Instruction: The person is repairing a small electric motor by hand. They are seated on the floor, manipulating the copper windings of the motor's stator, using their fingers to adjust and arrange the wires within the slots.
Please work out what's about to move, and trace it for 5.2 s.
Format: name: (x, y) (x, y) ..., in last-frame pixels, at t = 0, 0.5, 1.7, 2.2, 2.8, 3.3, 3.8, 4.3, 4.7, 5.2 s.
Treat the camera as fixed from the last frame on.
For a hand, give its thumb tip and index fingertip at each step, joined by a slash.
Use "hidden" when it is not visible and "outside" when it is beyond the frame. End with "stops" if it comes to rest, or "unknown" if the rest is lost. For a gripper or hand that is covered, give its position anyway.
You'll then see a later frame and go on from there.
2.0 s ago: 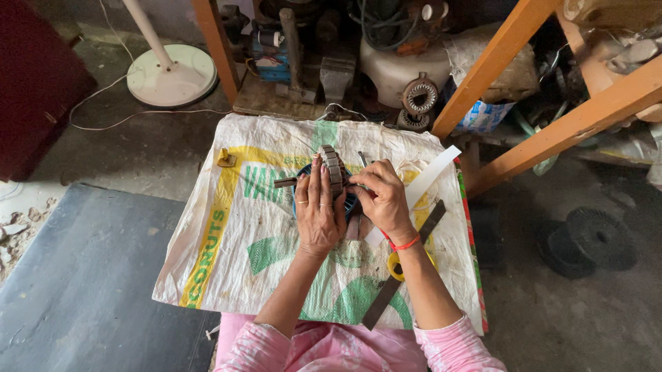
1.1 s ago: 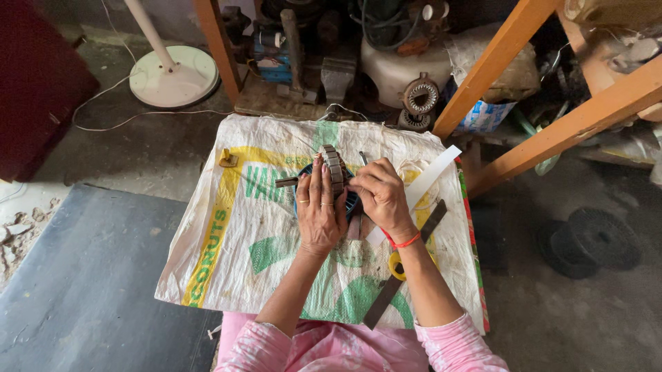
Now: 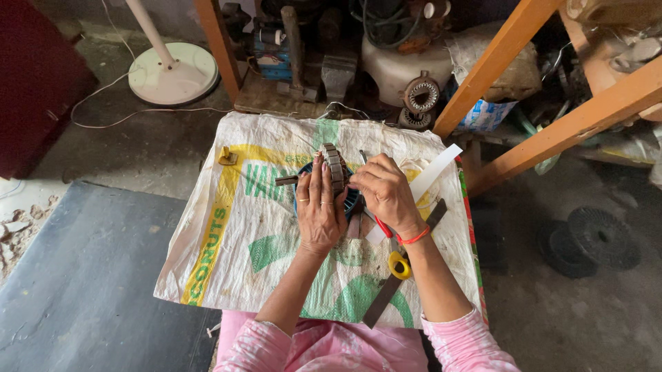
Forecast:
right hand: (358, 183)/(353, 178) (358, 183)/(353, 179) (348, 180)/(355, 181) (350, 179)/(358, 185) (370, 177)/(368, 167) (359, 190)/(355, 173) (357, 185)/(356, 179) (352, 184)/(355, 179) (351, 183)/(354, 183) (351, 179)/(355, 187)

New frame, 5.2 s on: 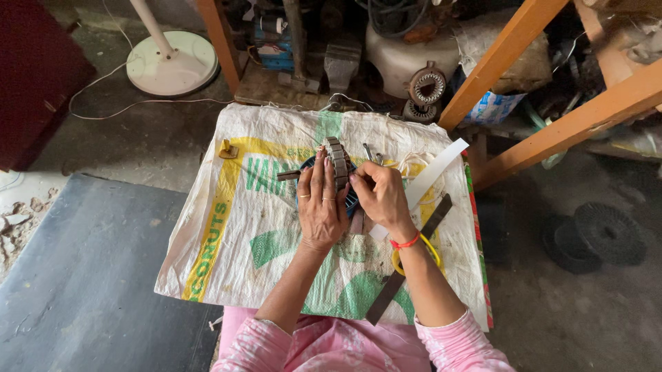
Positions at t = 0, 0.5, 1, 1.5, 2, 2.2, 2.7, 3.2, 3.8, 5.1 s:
left hand: (341, 185)/(326, 160) (340, 188)/(326, 160) (342, 185)/(328, 160) (342, 185)/(326, 158) (319, 198)/(302, 174) (329, 202)/(319, 176) (338, 197)/(329, 169) (331, 221)/(316, 193) (305, 228)/(303, 221) (325, 207)/(325, 198)

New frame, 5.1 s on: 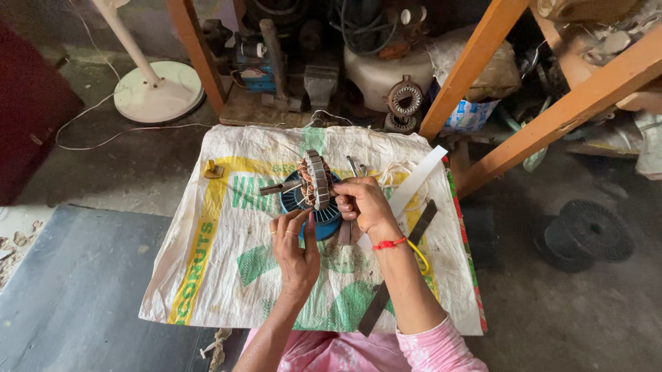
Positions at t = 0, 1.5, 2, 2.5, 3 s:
left hand: (309, 219)/(309, 211) (312, 217)/(302, 201) (322, 201)/(308, 172) (331, 203)/(307, 162) (330, 197)/(314, 158)
right hand: (338, 187)/(338, 193) (342, 188)/(341, 187) (347, 196)/(352, 191) (350, 189)/(351, 186) (346, 178)/(347, 176)

